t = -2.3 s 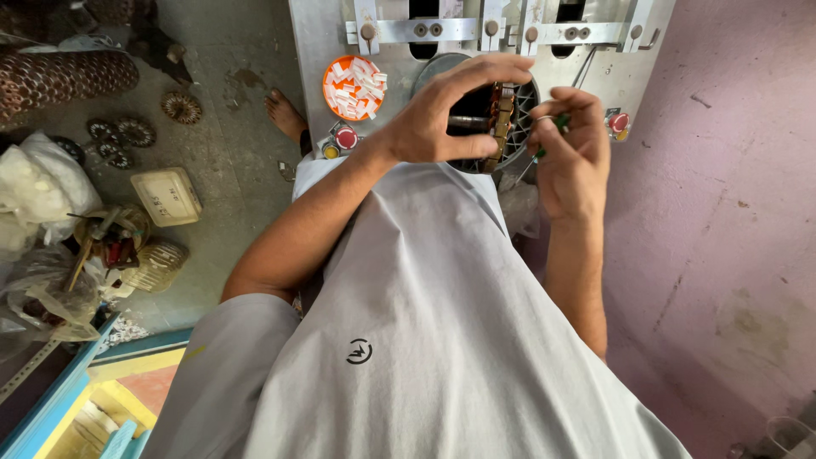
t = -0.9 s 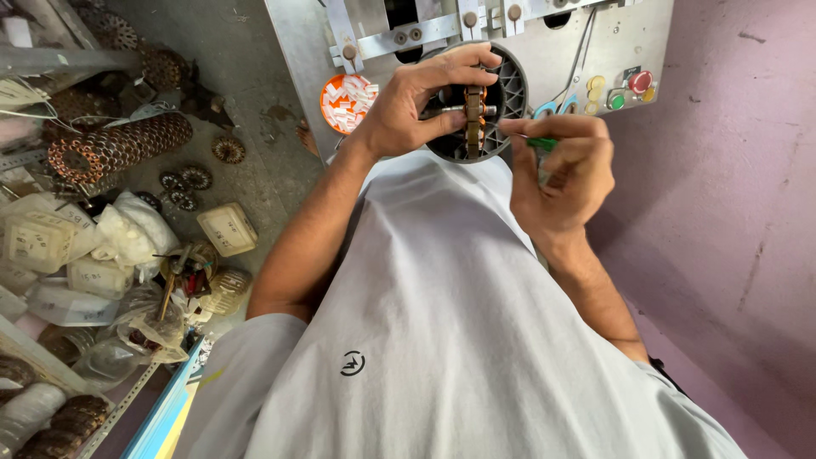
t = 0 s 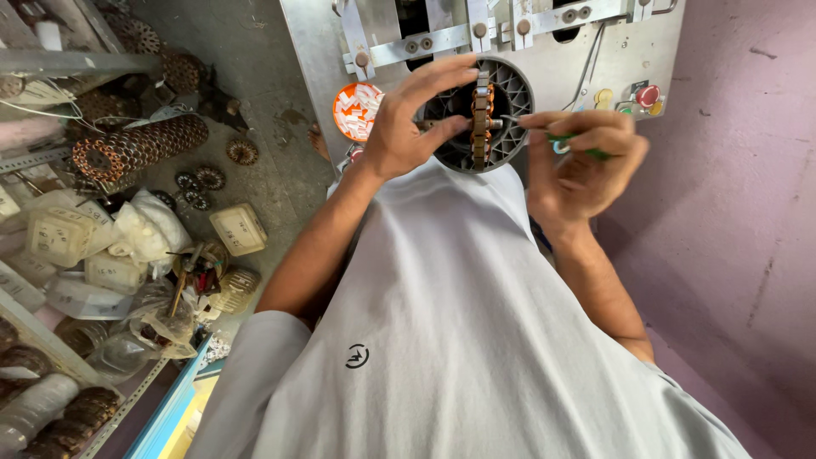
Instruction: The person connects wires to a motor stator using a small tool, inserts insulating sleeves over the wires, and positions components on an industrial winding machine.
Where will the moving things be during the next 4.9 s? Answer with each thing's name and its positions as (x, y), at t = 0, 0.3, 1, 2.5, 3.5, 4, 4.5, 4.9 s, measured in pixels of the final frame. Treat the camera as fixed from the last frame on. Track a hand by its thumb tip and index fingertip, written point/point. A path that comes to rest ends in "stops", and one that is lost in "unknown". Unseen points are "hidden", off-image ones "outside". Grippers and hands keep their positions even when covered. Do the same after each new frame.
green-handled screwdriver: (571, 143) (614, 103) (564, 143) (562, 132) (570, 135) (553, 170) (510, 191) (534, 170)
small white insulating sleeve: hidden hidden (372, 101) (519, 105) (522, 108) (499, 142) (477, 160) (498, 139)
left hand: (463, 122)/(469, 79) (364, 111)/(358, 96) (376, 101)/(369, 95) (445, 23)/outside outside (490, 148)/(488, 131) (464, 176)/(468, 174) (455, 139)/(475, 90)
right hand: (539, 127)/(577, 140) (592, 93)/(638, 87) (594, 93)/(578, 76) (525, 103)/(532, 98) (533, 106)/(536, 99) (507, 137)/(520, 135) (481, 165)/(481, 166) (499, 142)/(508, 140)

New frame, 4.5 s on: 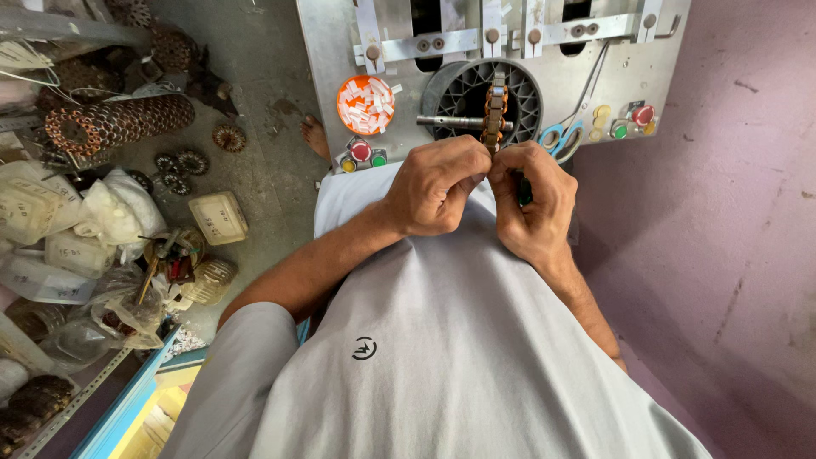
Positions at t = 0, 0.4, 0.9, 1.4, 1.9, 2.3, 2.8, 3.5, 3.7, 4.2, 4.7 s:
green-handled screwdriver: (523, 191) (547, 173) (535, 174) (540, 145) (551, 119) (536, 130) (590, 132) (522, 176) (541, 169) (564, 162) (559, 104)
small white insulating sleeve: (492, 158) (513, 139) (504, 134) hidden hidden hidden hidden hidden hidden hidden hidden
left hand: (478, 173)/(484, 171) (471, 135)/(498, 87) (486, 135)/(506, 104) (486, 126)/(507, 99) (481, 133)/(501, 97) (468, 129)/(497, 99) (500, 171)/(519, 76) (490, 136)/(511, 105) (493, 136)/(510, 106) (490, 127)/(517, 100) (490, 126)/(509, 103)
right hand: (495, 163)/(496, 164) (514, 142)/(523, 140) (506, 140)/(517, 137) (508, 137)/(510, 125) (500, 128)/(513, 114) (510, 132)/(514, 119) (603, 128)/(620, 121) (511, 164)/(534, 191) (525, 158)/(557, 176) (542, 142)/(573, 159) (534, 108)/(569, 102)

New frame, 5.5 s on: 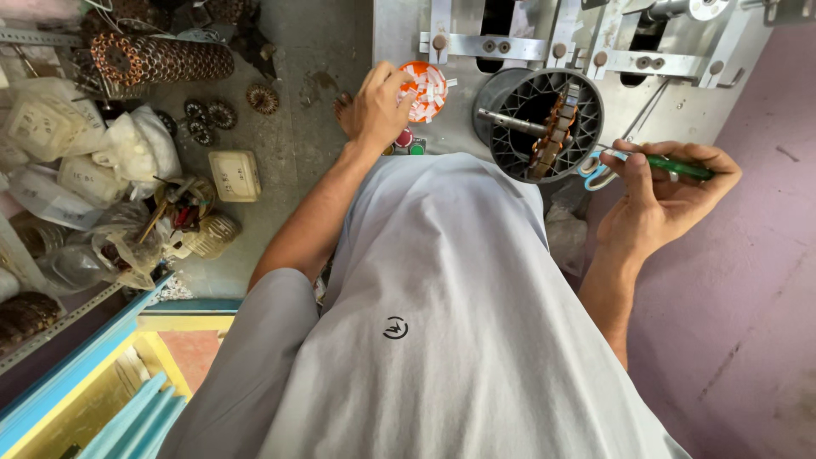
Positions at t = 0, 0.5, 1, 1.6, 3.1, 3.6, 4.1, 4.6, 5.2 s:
green-handled screwdriver: (663, 163) (668, 151) (671, 161) (609, 204) hidden (605, 162) (618, 136) (603, 149) (637, 181)
small white insulating sleeve: (450, 83) (450, 84) (483, 109) (552, 162) (570, 142) hidden hidden hidden hidden
left hand: (411, 94)/(410, 82) (450, 100)/(444, 92) (447, 103)/(451, 90) (551, 159)/(552, 149) (550, 144)/(581, 121) (557, 141)/(585, 116) (546, 145)/(578, 112) (543, 135)/(582, 105) (551, 190)/(608, 103)
right hand: (637, 149)/(686, 156) (642, 139)/(695, 141) (662, 144)/(698, 142) (557, 169)/(578, 158) (572, 147)/(579, 139) (567, 149)/(577, 138) (562, 146)/(580, 135) (562, 147)/(591, 121) (610, 170)/(666, 175)

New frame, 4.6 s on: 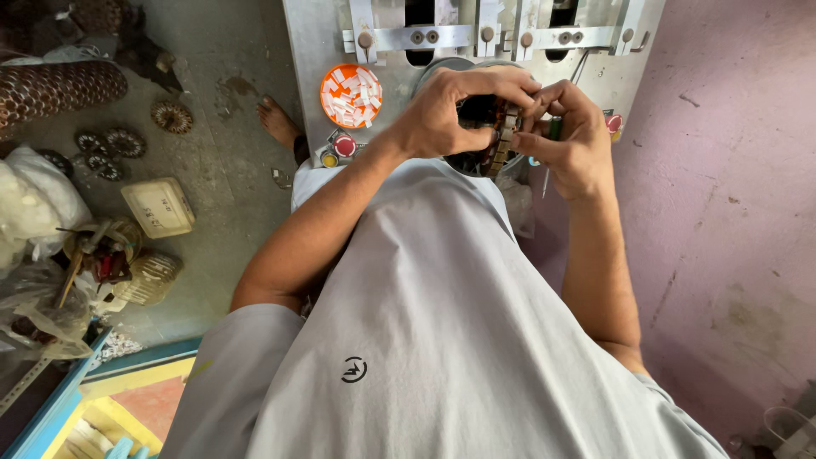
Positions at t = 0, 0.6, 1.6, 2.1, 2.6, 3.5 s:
green-handled screwdriver: (553, 138) (590, 167) (593, 159) (580, 111) (618, 163) (615, 183)
left hand: (494, 133)/(529, 100) (510, 184)/(555, 96) (512, 136)/(542, 106) (513, 133)/(536, 108) (444, 94)/(435, 89) (391, 84)/(391, 73)
right hand: (514, 141)/(537, 112) (565, 159)/(616, 157) (569, 143)/(610, 153) (548, 122)/(590, 107) (590, 140)/(642, 158) (582, 178)/(635, 171)

